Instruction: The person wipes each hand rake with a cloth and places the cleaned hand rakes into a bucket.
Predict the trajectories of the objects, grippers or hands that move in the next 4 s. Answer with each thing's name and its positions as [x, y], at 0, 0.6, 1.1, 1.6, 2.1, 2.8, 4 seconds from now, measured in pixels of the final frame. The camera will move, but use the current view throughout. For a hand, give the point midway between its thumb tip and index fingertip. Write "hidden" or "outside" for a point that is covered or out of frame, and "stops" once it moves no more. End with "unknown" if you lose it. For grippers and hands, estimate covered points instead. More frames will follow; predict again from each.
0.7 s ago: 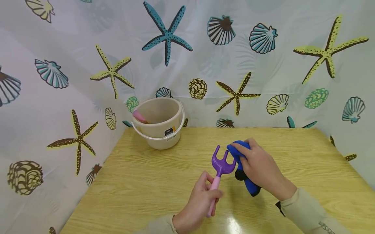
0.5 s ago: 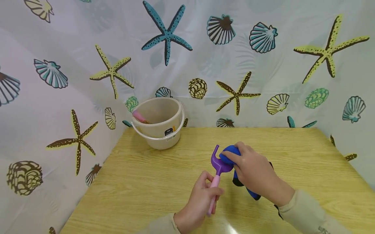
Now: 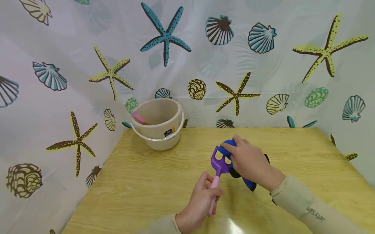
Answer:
purple hand rake with pink handle: [218, 175] [222, 179] [222, 179] [209, 165] [164, 113] [159, 115] hidden
blue and black cloth: [238, 165] [238, 165] [240, 168] [249, 149] [261, 171] [269, 182] [251, 166]
left hand: [220, 183] [223, 186] [222, 187] [210, 170] [166, 118] [159, 116] [163, 116]
right hand: [225, 149] [219, 156] [222, 154] [237, 132] [246, 152] [252, 162] [238, 147]

